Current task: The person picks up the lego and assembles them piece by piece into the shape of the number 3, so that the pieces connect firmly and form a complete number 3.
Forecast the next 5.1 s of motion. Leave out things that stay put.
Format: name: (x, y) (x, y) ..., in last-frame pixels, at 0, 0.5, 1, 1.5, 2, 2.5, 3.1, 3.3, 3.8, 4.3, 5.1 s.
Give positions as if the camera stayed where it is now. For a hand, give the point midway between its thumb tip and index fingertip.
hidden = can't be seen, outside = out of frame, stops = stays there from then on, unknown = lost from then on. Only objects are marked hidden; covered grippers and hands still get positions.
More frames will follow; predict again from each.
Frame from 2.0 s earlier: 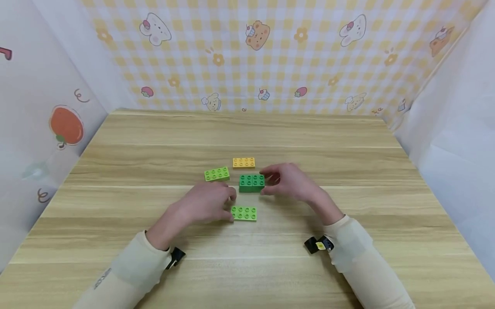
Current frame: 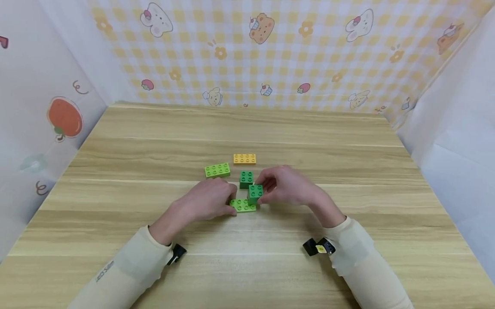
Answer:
left hand: (229, 212) (229, 212) (230, 213) (229, 212) (229, 212) (229, 212) (228, 210) (228, 211) (228, 210) (228, 210) (210, 167)
right hand: (254, 196) (251, 201) (250, 203) (250, 203) (250, 204) stops

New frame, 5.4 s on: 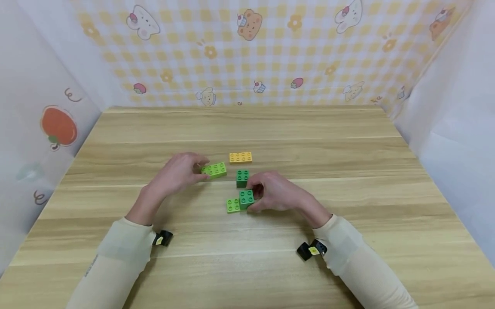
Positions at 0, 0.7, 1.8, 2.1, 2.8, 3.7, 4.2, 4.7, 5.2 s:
thick lime green 2x4 lego brick: (214, 170) (213, 173) (238, 192) stops
left hand: (204, 171) (202, 174) (229, 196) (230, 197) (229, 197) (228, 198) (228, 201) stops

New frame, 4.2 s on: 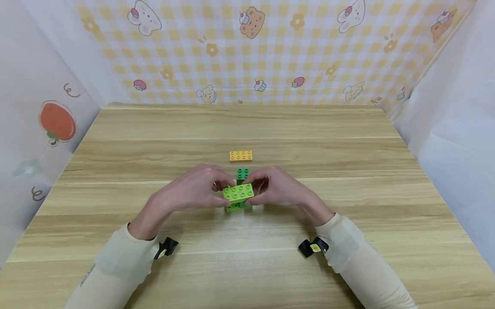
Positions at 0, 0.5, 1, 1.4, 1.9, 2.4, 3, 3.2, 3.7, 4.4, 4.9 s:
dark green 2x2 lego brick: (242, 175) (242, 175) (242, 175) (242, 175) (242, 175) (242, 175) (246, 177) (244, 174) (239, 165) (249, 180) (250, 183)
left hand: (229, 199) (228, 201) (228, 201) (227, 202) (228, 197) (237, 173) (244, 181) (242, 178) (237, 170) (248, 183) (249, 188)

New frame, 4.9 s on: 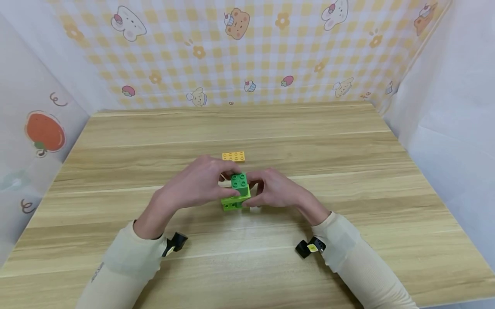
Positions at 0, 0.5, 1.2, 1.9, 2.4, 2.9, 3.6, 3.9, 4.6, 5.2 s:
thick lime green 2x4 lego brick: (236, 198) (235, 201) (234, 201) (229, 190) (229, 190) (229, 191) (231, 197) stops
left hand: (239, 189) (239, 191) (239, 193) (238, 194) (238, 198) (237, 198) (222, 161) (225, 158) (228, 159) (228, 160)

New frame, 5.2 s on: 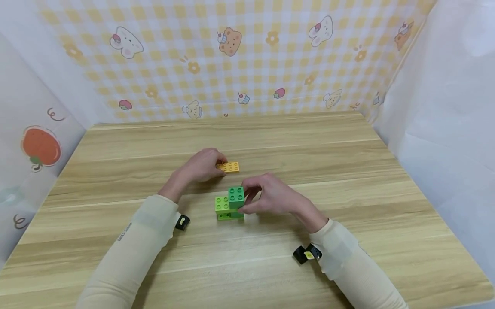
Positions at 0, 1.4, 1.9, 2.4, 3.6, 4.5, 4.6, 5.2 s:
dark green 2x2 lego brick: (237, 197) (237, 197) (237, 197) (237, 197) (237, 197) (237, 197) (237, 197) (231, 206)
yellow 2x4 lego plate: (228, 167) (221, 173) (226, 186) (226, 191) stops
left hand: (223, 170) (215, 177) (220, 190) (218, 198) (218, 199) (218, 201) (217, 203) (217, 208)
right hand: (238, 209) (236, 208) (234, 205) (235, 207) (231, 195) (230, 197) stops

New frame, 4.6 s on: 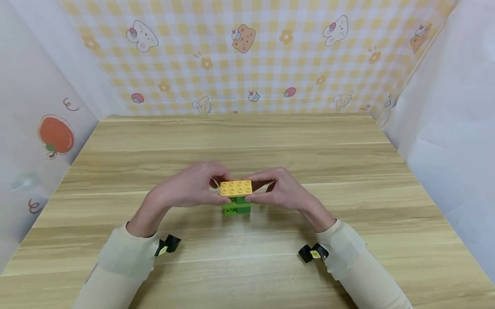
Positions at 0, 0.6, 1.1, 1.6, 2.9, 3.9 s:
thin lime green 2x4 lego plate: (235, 214) (237, 213) (236, 212) (238, 208) (235, 190) (235, 190)
dark green 2x2 lego brick: (244, 210) (244, 211) (243, 205) (245, 199) (241, 180) (242, 179)
dark green 2x2 lego brick: (241, 199) (242, 201) (244, 189) (243, 178) (239, 157) (239, 159)
thick lime green 2x4 lego brick: (235, 205) (236, 205) (235, 196) (236, 188) (234, 169) (234, 169)
yellow 2x4 lego plate: (236, 188) (236, 189) (237, 176) (236, 165) (234, 147) (234, 152)
left hand: (227, 198) (226, 204) (224, 195) (224, 187) (222, 165) (222, 167)
right hand: (240, 193) (241, 196) (243, 189) (246, 180) (242, 163) (243, 166)

